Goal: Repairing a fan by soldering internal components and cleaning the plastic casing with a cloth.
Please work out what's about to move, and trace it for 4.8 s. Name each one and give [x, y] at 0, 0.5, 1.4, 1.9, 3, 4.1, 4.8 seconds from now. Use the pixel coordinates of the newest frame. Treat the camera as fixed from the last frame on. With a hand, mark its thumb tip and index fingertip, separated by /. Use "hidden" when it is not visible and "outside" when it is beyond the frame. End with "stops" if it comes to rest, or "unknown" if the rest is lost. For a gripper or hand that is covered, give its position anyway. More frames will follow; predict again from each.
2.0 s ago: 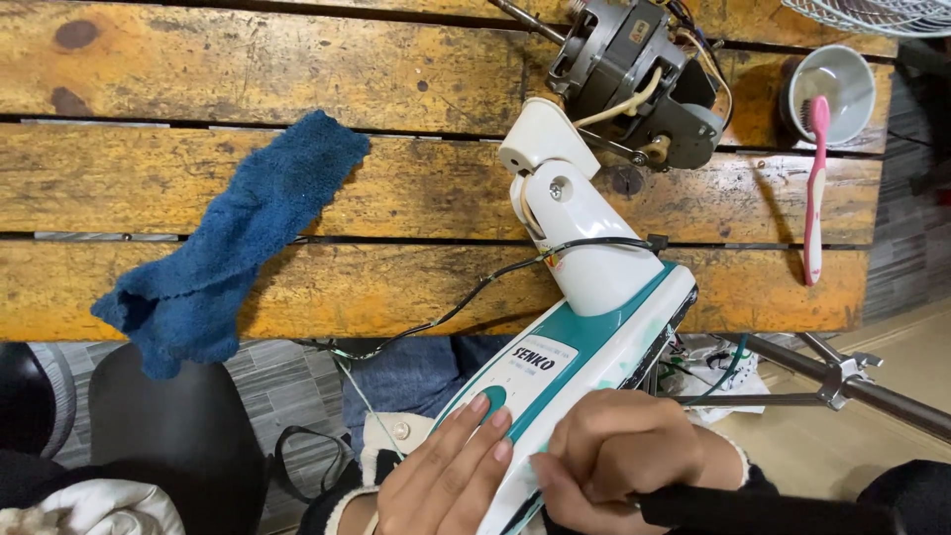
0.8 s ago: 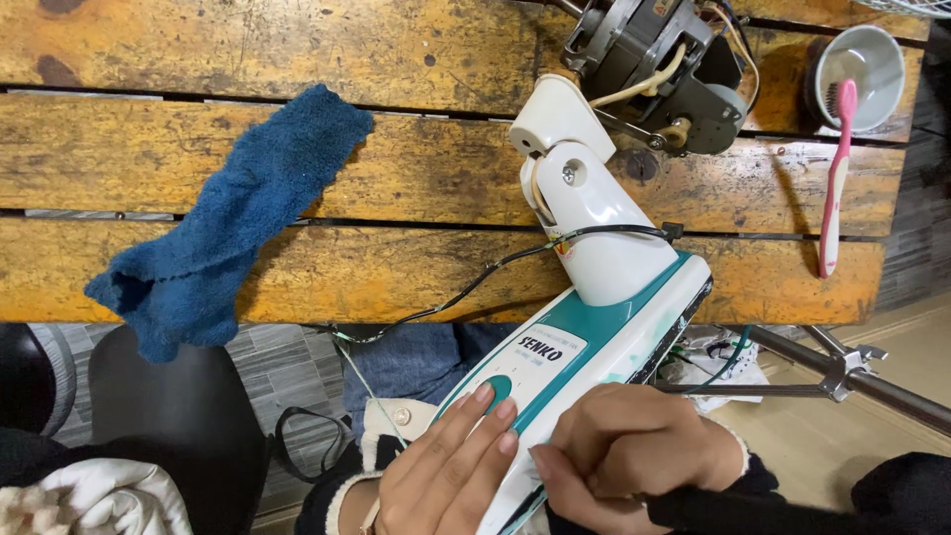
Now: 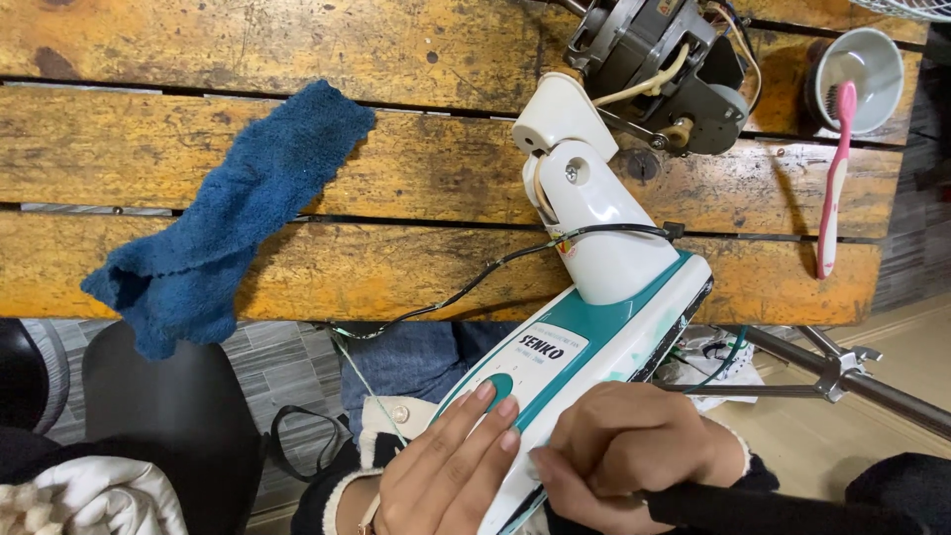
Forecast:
black-handled knife: [739, 510] [744, 512] [763, 488] stops
right hand: [531, 459]/[619, 486] [536, 463]/[621, 489] [550, 433]/[654, 461] [556, 434]/[648, 453] [557, 437]/[649, 463] [555, 427]/[651, 450] [551, 435]/[647, 452]

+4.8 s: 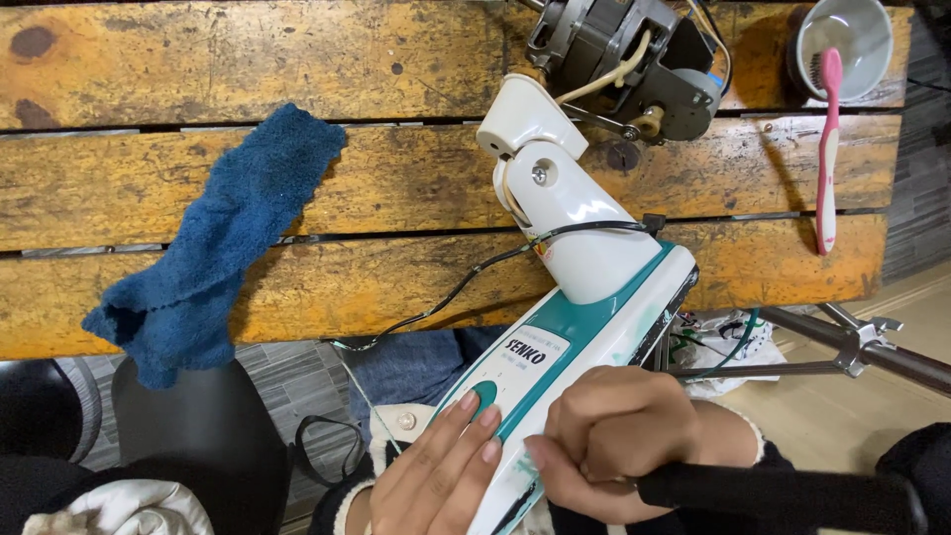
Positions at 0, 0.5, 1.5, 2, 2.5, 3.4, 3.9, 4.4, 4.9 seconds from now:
black-handled knife: [731, 490] [722, 503] [730, 496] [733, 503] [735, 500] [738, 499] [735, 485] [726, 512] [732, 496]
right hand: [524, 448]/[620, 461] [518, 460]/[604, 469] [523, 457]/[618, 471] [520, 473]/[605, 472] [525, 466]/[614, 476] [531, 461]/[624, 469] [525, 445]/[622, 465] [517, 476]/[599, 477] [517, 467]/[607, 475]

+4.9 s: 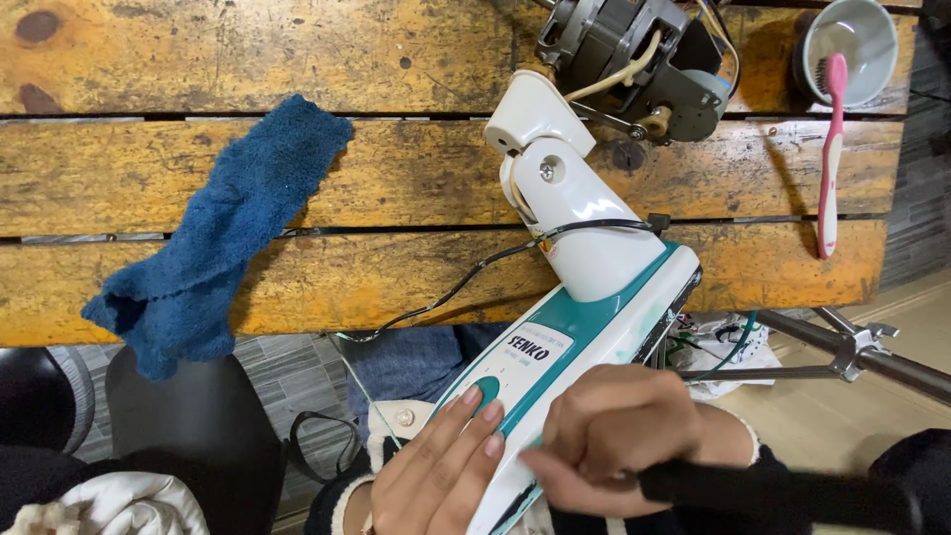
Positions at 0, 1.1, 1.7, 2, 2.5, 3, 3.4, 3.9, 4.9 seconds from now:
black-handled knife: [736, 490] [790, 451] [760, 464] [736, 461] [760, 452] [744, 454] [745, 457] [743, 453] [744, 448]
left hand: [493, 478]/[496, 444] [490, 492]/[481, 426] [509, 482]/[474, 424] [486, 475]/[470, 426] [542, 490]/[503, 440] [497, 491]/[502, 445] [513, 489]/[506, 443] [499, 487]/[505, 442] [500, 480]/[506, 440]
right hand: [521, 461]/[610, 469] [589, 453]/[692, 461] [592, 421]/[681, 459] [571, 406]/[661, 455] [570, 408]/[671, 447] [554, 402]/[645, 441] [554, 402]/[651, 436] stops

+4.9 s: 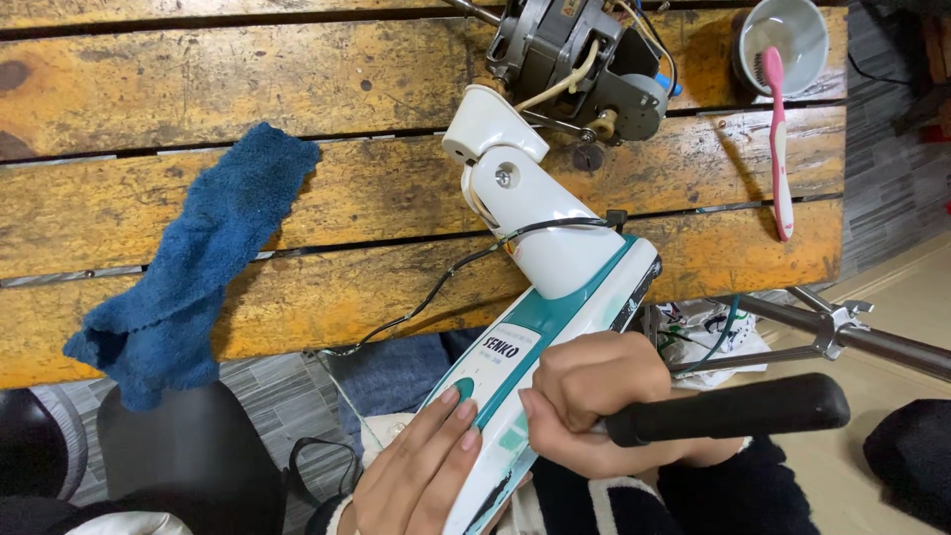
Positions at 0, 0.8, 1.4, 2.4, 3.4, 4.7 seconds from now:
black-handled knife: [688, 416] [689, 422] [685, 443] [686, 427] [685, 429] [683, 434]
right hand: [516, 395]/[608, 419] [515, 401]/[603, 419] [511, 397]/[597, 420] [504, 405]/[588, 423] [511, 418]/[596, 428] [503, 421]/[591, 431]

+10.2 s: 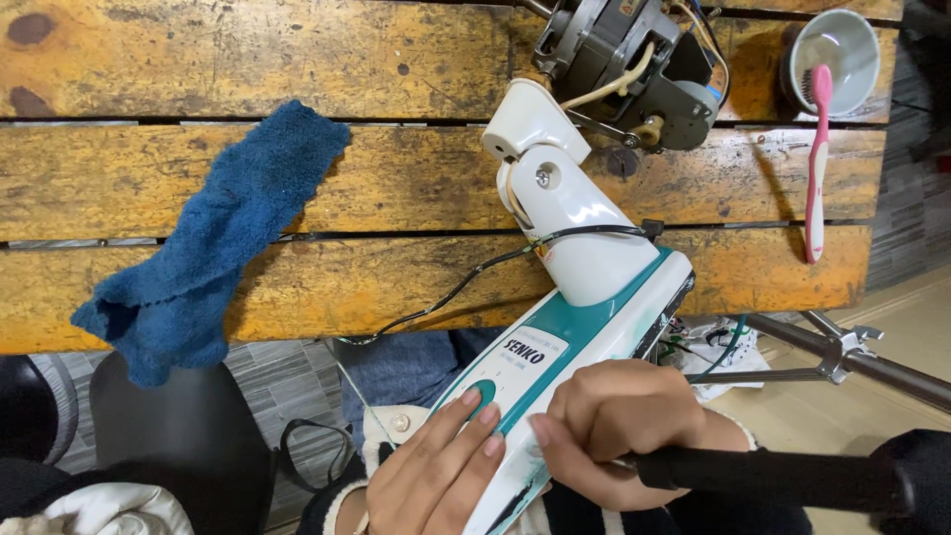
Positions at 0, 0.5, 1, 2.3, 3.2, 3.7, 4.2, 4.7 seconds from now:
black-handled knife: [728, 473] [735, 486] [740, 479] [746, 456] [742, 456] [747, 458] [748, 446] [748, 449]
left hand: [489, 474]/[498, 441] [493, 480]/[496, 444] [488, 482]/[497, 444] [494, 494]/[498, 444] [494, 488]/[498, 443] [489, 479]/[498, 442] stops
right hand: [532, 423]/[618, 453] [534, 436]/[625, 461] [546, 423]/[625, 457] [552, 403]/[639, 437] [555, 406]/[639, 439] [559, 409]/[645, 440] [562, 400]/[644, 433] [561, 399]/[640, 434]

